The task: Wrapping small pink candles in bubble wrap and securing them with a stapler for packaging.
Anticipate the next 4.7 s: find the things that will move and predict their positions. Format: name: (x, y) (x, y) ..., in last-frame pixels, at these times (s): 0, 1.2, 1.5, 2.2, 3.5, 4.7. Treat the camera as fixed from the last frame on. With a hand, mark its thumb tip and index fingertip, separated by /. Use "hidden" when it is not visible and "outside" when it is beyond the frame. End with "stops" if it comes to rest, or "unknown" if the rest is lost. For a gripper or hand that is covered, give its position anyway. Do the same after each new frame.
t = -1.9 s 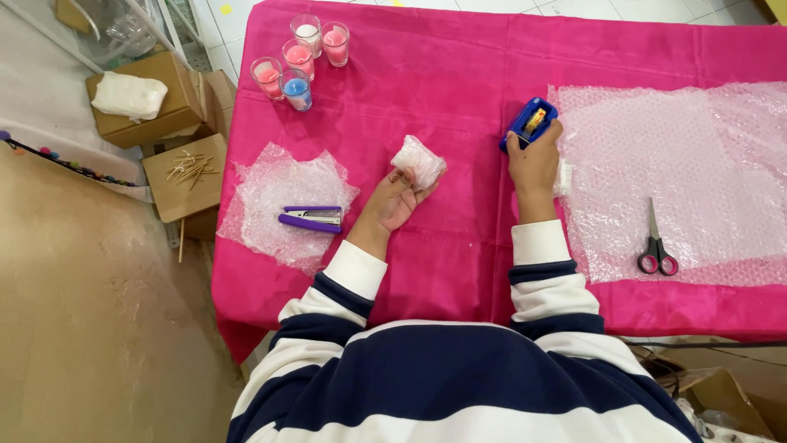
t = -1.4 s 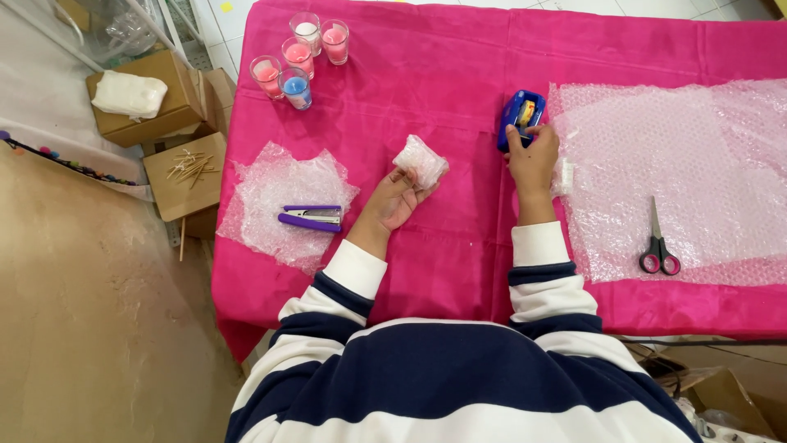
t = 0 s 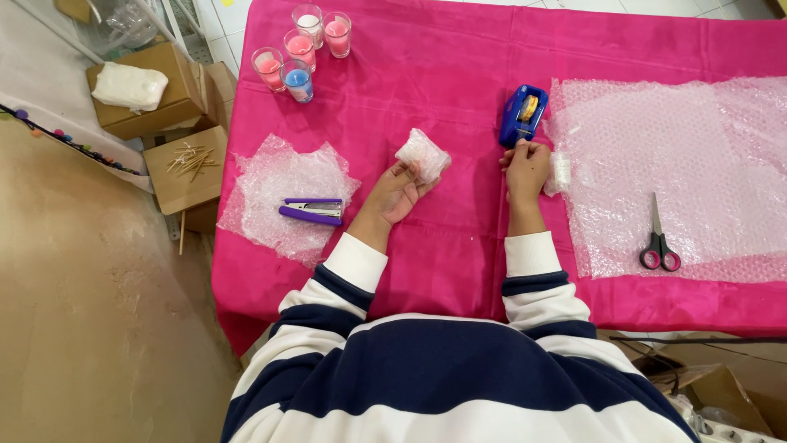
bubble-wrapped candle: (423, 155) (406, 143) (408, 144) (410, 144) stops
left hand: (415, 164)/(421, 151) (409, 155)/(402, 145) (415, 155)/(402, 144) (420, 160)/(404, 141) (417, 155)/(411, 147) (422, 159)/(410, 151)
right hand: (524, 141)/(519, 145) (506, 142)/(505, 142) (449, 155)/(448, 149) (434, 157)/(443, 130) (436, 160)/(444, 139) (434, 162)/(441, 160)

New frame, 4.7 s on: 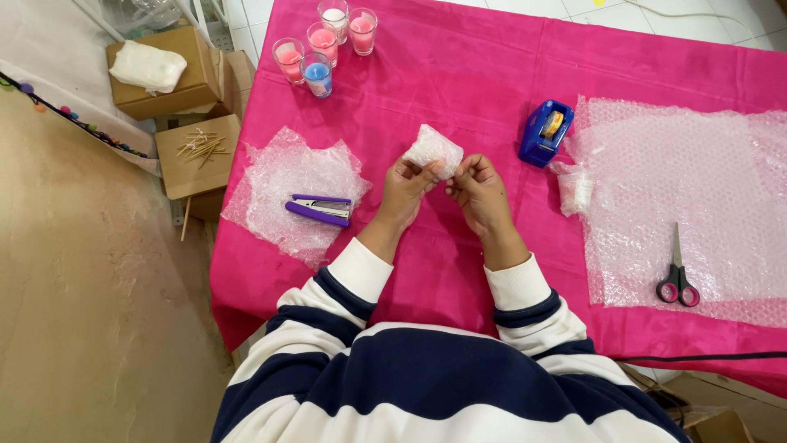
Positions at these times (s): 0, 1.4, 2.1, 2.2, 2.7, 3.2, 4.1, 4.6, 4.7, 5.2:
bubble-wrapped candle: (434, 151) (444, 160) (438, 153) (447, 158) (459, 155) (455, 160) (647, 192) (614, 198) (610, 196) (625, 203)
left hand: (443, 164)/(431, 155) (457, 181)/(433, 145) (423, 146)/(425, 147) (426, 146)/(434, 156) (444, 165)/(441, 141) (444, 164)/(440, 145) (579, 228)/(574, 164) (570, 214)/(566, 175) (566, 211)/(563, 178) (571, 208)/(573, 197)
right hand: (454, 169)/(461, 167) (462, 165)/(465, 170) (447, 175)/(478, 130) (439, 182)/(468, 131) (447, 173)/(472, 156) (458, 160)/(459, 144) (653, 185)/(656, 184) (621, 184)/(625, 188) (617, 185)/(623, 188) (633, 192)/(646, 181)

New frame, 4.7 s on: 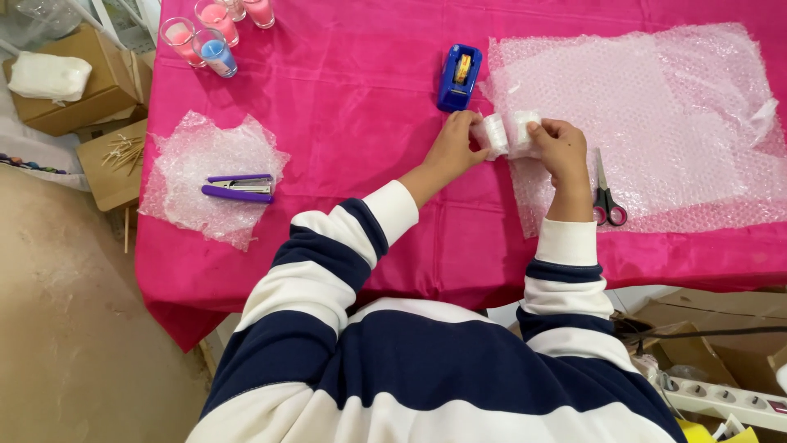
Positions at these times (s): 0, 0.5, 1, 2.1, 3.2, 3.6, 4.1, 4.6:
left hand: (487, 155)/(478, 122) (487, 149)/(485, 137) (486, 164)/(495, 139) (486, 158)/(484, 150) (480, 151)/(478, 145) (482, 146)/(484, 126) (492, 153)/(479, 122) (498, 149)/(484, 120)
right hand: (532, 120)/(540, 123) (539, 122)/(549, 108) (508, 143)/(511, 132) (489, 155)/(496, 154) (489, 159)/(504, 124) (490, 148)/(521, 123) (506, 135)/(517, 130) (532, 138)/(549, 127)

